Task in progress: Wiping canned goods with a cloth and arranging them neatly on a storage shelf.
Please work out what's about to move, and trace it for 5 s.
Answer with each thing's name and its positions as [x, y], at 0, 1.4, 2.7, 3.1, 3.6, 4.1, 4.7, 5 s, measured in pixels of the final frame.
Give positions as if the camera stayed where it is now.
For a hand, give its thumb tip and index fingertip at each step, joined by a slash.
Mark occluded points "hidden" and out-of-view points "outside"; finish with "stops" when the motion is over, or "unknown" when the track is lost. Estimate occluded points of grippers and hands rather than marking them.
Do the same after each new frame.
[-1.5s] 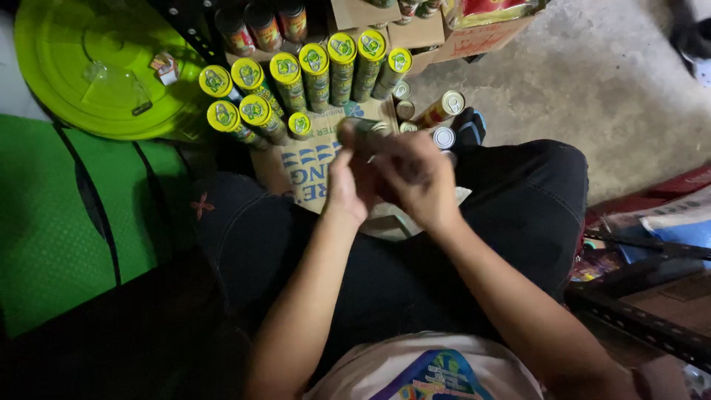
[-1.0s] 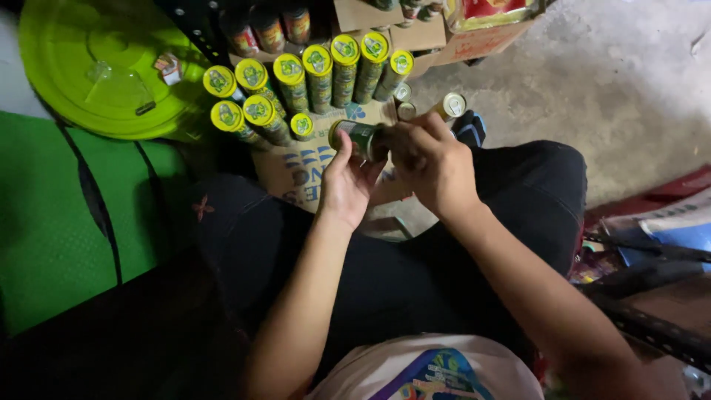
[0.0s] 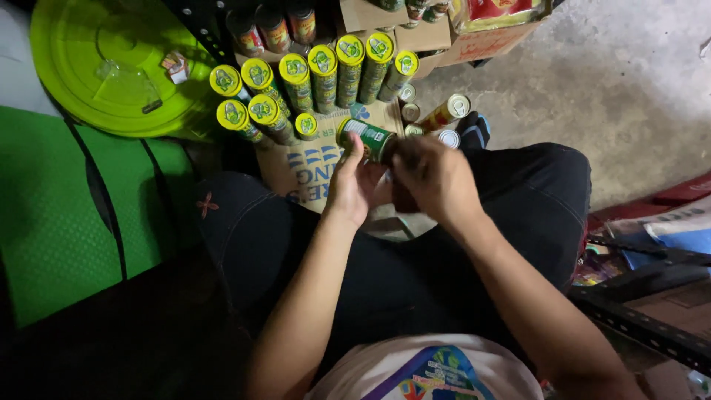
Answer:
dark brown cloth: [404, 172] [415, 164] [420, 154] [416, 161] [421, 184] [445, 169] [446, 188] [432, 172]
green and yellow sardine can: [367, 139] [388, 154] [385, 150] [382, 150] [389, 154] [383, 141] [406, 146] [394, 125]
left hand: [350, 136]/[366, 138] [401, 173]/[407, 132] [396, 171]/[393, 128] [392, 172]/[391, 130] [395, 168]/[398, 130] [402, 142]/[366, 112] [407, 163]/[392, 126] [394, 150]/[375, 102]
right hand: [389, 166]/[400, 156] [414, 166]/[409, 141] [416, 176]/[411, 142] [412, 179]/[409, 151] [403, 162]/[419, 152] [471, 131]/[462, 133] [412, 170]/[422, 155] [399, 153]/[408, 134]

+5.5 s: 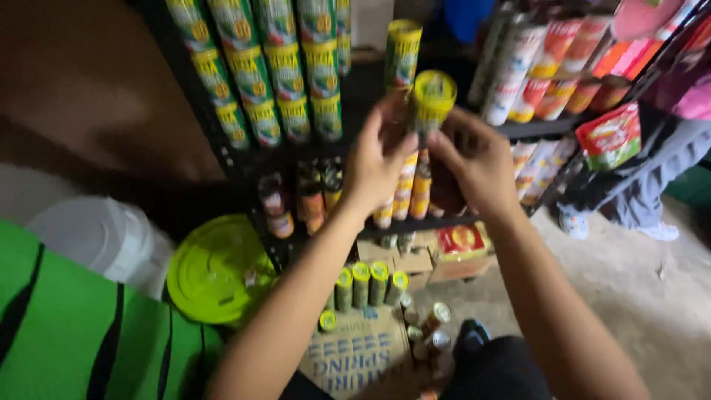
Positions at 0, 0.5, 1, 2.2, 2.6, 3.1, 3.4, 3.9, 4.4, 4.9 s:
dark brown cloth: [449, 178] [436, 109] [443, 118] [421, 146] [398, 124] [383, 114] [381, 111] [373, 112] [373, 113] [376, 118]
green and yellow sardine can: [430, 106] [423, 20] [420, 22] [398, 24] [367, 7] [354, 7] [349, 7] [352, 6] stops
green and yellow sardine can: [403, 44] [403, 44] [403, 44] [397, 60] [369, 31] [354, 28] [350, 34] [352, 39] [352, 46] [354, 50]
green and yellow sardine can: [398, 81] [398, 81] [398, 81] [391, 112] [365, 88] [354, 86] [351, 87] [353, 87] [352, 91] [355, 93]
left hand: [424, 137]/[403, 93] [414, 64]/[402, 13] [419, 65]/[400, 31] [413, 163]/[389, 128] [412, 163]/[403, 142] [408, 162]/[404, 143] [410, 160]/[405, 143] [408, 167]/[402, 144] stops
right hand: [417, 140]/[434, 119] [429, 51]/[434, 31] [411, 66]/[423, 53] [384, 133]/[395, 113] [354, 106]/[368, 91] [341, 101]/[345, 86] [341, 105]/[346, 87] [354, 104]/[355, 85] stops

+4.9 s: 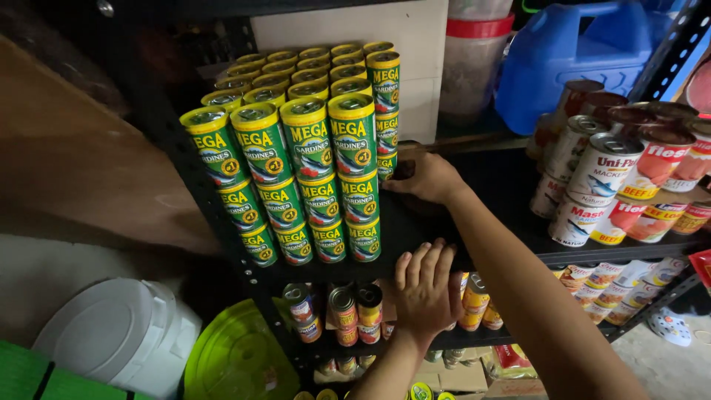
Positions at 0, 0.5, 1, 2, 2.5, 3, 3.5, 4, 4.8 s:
dark brown cloth: [413, 198] [421, 203] [521, 323] outside outside outside outside outside outside
left hand: [459, 274]/[449, 245] [460, 273]/[451, 244] [450, 315]/[450, 266] outside/[276, 396] outside outside outside outside outside
right hand: [389, 188]/[388, 163] [384, 190]/[411, 177] [571, 287]/[535, 277] outside outside outside outside outside outside

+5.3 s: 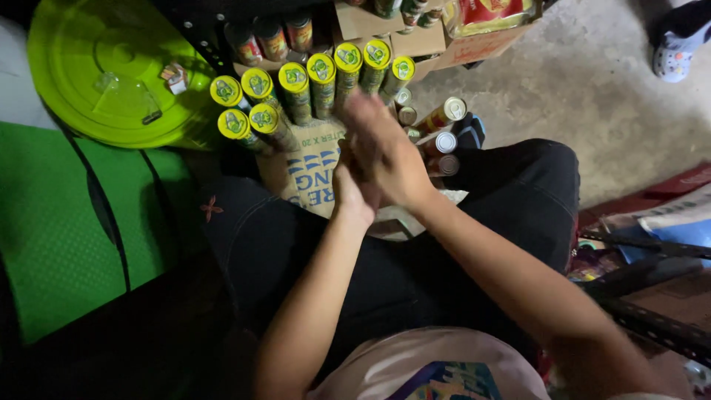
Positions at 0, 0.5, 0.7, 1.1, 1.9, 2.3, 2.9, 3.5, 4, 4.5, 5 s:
dark brown cloth: [361, 150] [365, 135] [346, 149] [368, 146] [359, 147] [354, 151] [373, 140] [393, 153] [383, 149] [390, 163] [436, 150]
green and yellow sardine can: [358, 156] [356, 151] [357, 151] [358, 151] hidden hidden [359, 152] [355, 131] [349, 141] [357, 135] [380, 140]
left hand: [339, 135]/[362, 128] [332, 137]/[366, 130] [335, 137]/[339, 124] [334, 117]/[364, 109] [348, 138]/[370, 129] [336, 128]/[379, 127] [341, 121]/[370, 123] [344, 120]/[371, 122] [333, 126]/[354, 130] [347, 129]/[364, 124] [405, 149]/[383, 110]
right hand: [355, 144]/[345, 99] [378, 148]/[358, 90] [349, 181]/[344, 131] [359, 149]/[371, 99] [377, 163]/[358, 107] [375, 183]/[358, 134] [373, 147]/[371, 94] [380, 158]/[380, 128] [388, 149]/[390, 151] [382, 157]/[402, 163] [415, 142]/[420, 118]

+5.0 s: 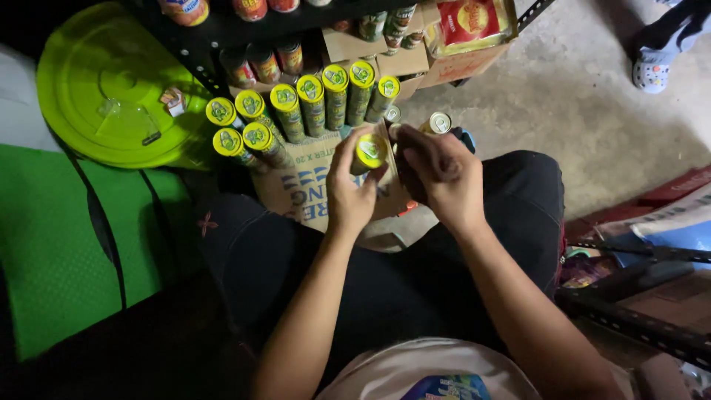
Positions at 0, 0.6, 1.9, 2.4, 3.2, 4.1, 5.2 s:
dark brown cloth: [422, 161] [387, 176] [392, 167] [424, 172] [437, 189] [417, 210] outside
green and yellow sardine can: [369, 154] [362, 152] [359, 162] [365, 152] [373, 158] [373, 175] outside
left hand: [393, 162]/[370, 125] [374, 154]/[365, 122] [373, 165]/[377, 131] [376, 161]/[370, 124] [350, 154]/[362, 138] [343, 158]/[362, 152] outside
right hand: [401, 154]/[405, 131] [377, 181]/[383, 166] [384, 166]/[390, 155] [424, 140]/[444, 139] [421, 172]/[432, 152] [386, 199]/[392, 178] outside

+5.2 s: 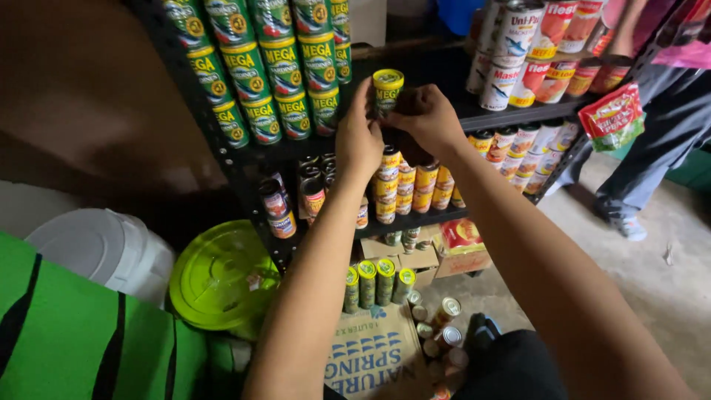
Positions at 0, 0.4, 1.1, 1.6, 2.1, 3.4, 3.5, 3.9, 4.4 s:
dark brown cloth: [413, 124] [426, 196] [388, 361] [398, 321] [366, 341] [369, 351] [369, 349] stops
green and yellow sardine can: [388, 93] [374, 100] hidden hidden hidden hidden hidden hidden hidden
green and yellow sardine can: hidden hidden [292, 320] [342, 311] [364, 339] [365, 330] [368, 334] [370, 329] [369, 327]
left hand: [376, 125]/[367, 77] [350, 192]/[352, 158] [310, 325]/[284, 311] [337, 311]/[321, 292] [380, 332]/[370, 331] [343, 322]/[380, 330] [352, 323]/[377, 320] [355, 319]/[382, 322] [352, 312]/[371, 311]
right hand: [383, 115]/[408, 100] [415, 173]/[428, 162] [386, 337]/[390, 338] [411, 303]/[406, 302] [376, 377]/[356, 332] outside/[352, 349] [365, 392]/[363, 331] [370, 379]/[358, 342] [380, 390]/[358, 341]

